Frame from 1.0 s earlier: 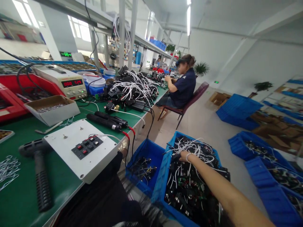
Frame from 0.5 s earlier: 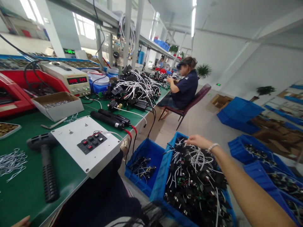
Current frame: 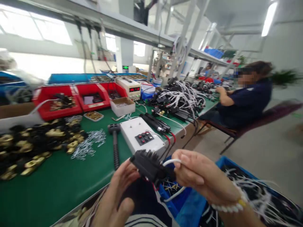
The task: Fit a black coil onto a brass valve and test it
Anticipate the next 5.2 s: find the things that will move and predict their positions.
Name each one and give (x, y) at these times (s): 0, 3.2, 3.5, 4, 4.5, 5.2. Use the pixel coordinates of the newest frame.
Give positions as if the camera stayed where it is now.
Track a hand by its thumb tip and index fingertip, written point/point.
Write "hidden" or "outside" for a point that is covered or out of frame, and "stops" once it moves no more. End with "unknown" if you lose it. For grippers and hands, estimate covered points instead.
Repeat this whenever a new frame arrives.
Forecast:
black coil housing with white cable: (149, 166) (48, 183) stops
white test lead with black connector: hidden hidden (149, 162) (162, 154) (163, 153) (166, 156)
right hand: (178, 154)/(179, 169) (148, 161)/(147, 160) (142, 167)/(143, 164) (155, 157)/(159, 154) (153, 151)/(154, 153) (145, 167)/(141, 167)

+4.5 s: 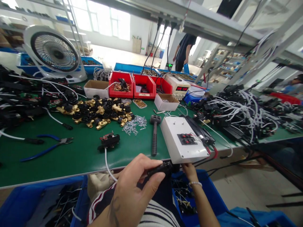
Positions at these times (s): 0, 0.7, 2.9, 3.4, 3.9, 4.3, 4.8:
white test lead with black connector: (190, 164) (214, 170) hidden hidden hidden (191, 167) (191, 167)
right hand: (182, 157)/(182, 159) (209, 169)/(201, 167) (171, 119)/(171, 120) (172, 118)/(176, 120) (174, 115)/(177, 121) (175, 112)/(176, 119) (175, 112)/(175, 119)

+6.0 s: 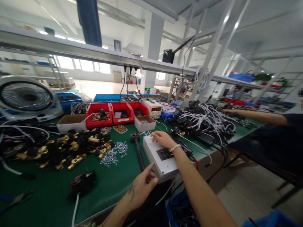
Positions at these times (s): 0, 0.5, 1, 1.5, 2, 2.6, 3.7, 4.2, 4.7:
black coil housing with white cable: (83, 183) (85, 177) (112, 191) (110, 202) (110, 206) (106, 210) (110, 180) (108, 180) (105, 181)
brass valve with black collar: hidden hidden hidden hidden hidden hidden hidden (77, 158) (82, 169)
left hand: (157, 178)/(155, 164) (90, 171)/(82, 165) (122, 215)/(104, 171) outside/(96, 176) outside/(92, 181) outside/(89, 186) (82, 160)/(80, 153) (81, 160)/(74, 154) (88, 165)/(83, 160)
right hand: (150, 133)/(152, 138) (153, 137)/(153, 137) (122, 208)/(123, 170) (123, 221)/(123, 174) (121, 226)/(124, 176) outside/(122, 177) (112, 180)/(122, 166) unknown

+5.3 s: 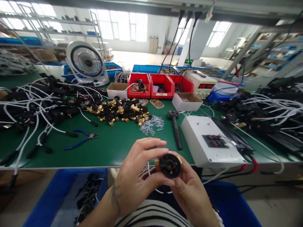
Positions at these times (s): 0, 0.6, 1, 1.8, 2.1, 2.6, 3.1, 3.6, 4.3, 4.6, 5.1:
black coil housing with white cable: (147, 147) (147, 147) (151, 144) (160, 139) (157, 138) (163, 141) (167, 146) (168, 141) (164, 146) (145, 141) (148, 141)
brass valve with black collar: (169, 166) (183, 165) (191, 163) (167, 167) (168, 172) (171, 172) (170, 168) (176, 162) (173, 166) (149, 149) (152, 153)
left hand: (172, 178)/(169, 151) (161, 159)/(153, 137) (156, 152)/(150, 137) (149, 133)/(158, 126) (146, 142)/(154, 127) (156, 150)/(165, 134) (165, 156)/(169, 134) (174, 167)/(160, 133) (172, 169)/(159, 140) (149, 151)/(142, 138) (151, 156)/(144, 138)
right hand: (175, 177)/(168, 154) (195, 175)/(182, 155) (209, 159)/(189, 155) (172, 165)/(164, 154) (178, 169)/(165, 157) (183, 170)/(168, 158) (178, 166)/(171, 152) (190, 155)/(177, 145) (187, 130)/(170, 131) (165, 125)/(165, 123) (161, 138)/(161, 138)

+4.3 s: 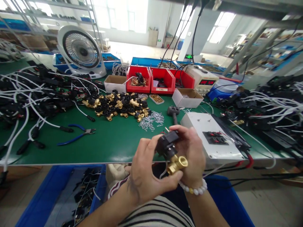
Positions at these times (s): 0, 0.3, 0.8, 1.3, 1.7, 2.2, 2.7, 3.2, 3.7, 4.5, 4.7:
black coil housing with white cable: (167, 143) (145, 137) (148, 138) (149, 139) (157, 143) (161, 147) (155, 148) (153, 137) (152, 136) (153, 138) (151, 140)
brass valve with black collar: (176, 163) (150, 146) (153, 149) (154, 151) (165, 162) (168, 167) (161, 163) (158, 149) (157, 146) (157, 150) (157, 150)
black rubber mallet: (175, 117) (175, 117) (175, 117) (175, 117) (175, 117) (175, 117) (175, 117) (175, 117) (175, 117) (204, 126) (178, 143)
small metal retaining clip: hidden hidden (159, 133) (163, 139) (167, 146) (164, 150) (157, 152) (155, 142) (154, 139) hidden hidden
left hand: (174, 167)/(162, 137) (149, 148)/(142, 134) (151, 152)/(144, 134) (153, 153)/(145, 132) (163, 165)/(152, 132) (166, 170)/(157, 135) (159, 166)/(156, 140) (158, 151)/(150, 131) (156, 149)/(149, 130) (157, 153)/(151, 132) (157, 153)/(151, 131)
right hand: (192, 127)/(174, 127) (165, 122)/(165, 119) (161, 134)/(161, 134) (168, 135)/(163, 136) (173, 142)/(169, 145) (172, 143)/(164, 151) (163, 146)/(159, 151) unknown

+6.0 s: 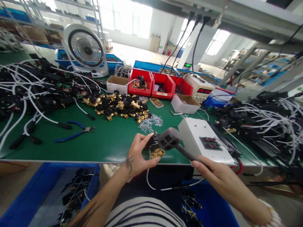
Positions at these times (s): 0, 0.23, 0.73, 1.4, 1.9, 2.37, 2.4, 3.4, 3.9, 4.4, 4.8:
black rubber mallet: (181, 149) (218, 136) (180, 151) (177, 152) (196, 143) (225, 136) (217, 142) (209, 138) (177, 151) (193, 141) (186, 149)
left hand: (157, 156)/(154, 134) (158, 156)/(154, 134) (159, 155)/(155, 134) (160, 154)/(156, 133) (160, 154)/(157, 133) (161, 154)/(158, 133) (160, 154)/(158, 133) (161, 154)/(158, 133) (160, 153)/(159, 132) (160, 152)/(157, 131) (158, 156)/(151, 148)
right hand: (192, 162)/(203, 175) (210, 152)/(210, 166) (192, 159)/(200, 171) (190, 161)/(199, 172) (196, 156)/(204, 169) (204, 153)/(205, 164) (204, 153)/(204, 164) (199, 151)/(206, 167) (185, 160)/(196, 173) (190, 153)/(199, 169) (192, 159)/(194, 174)

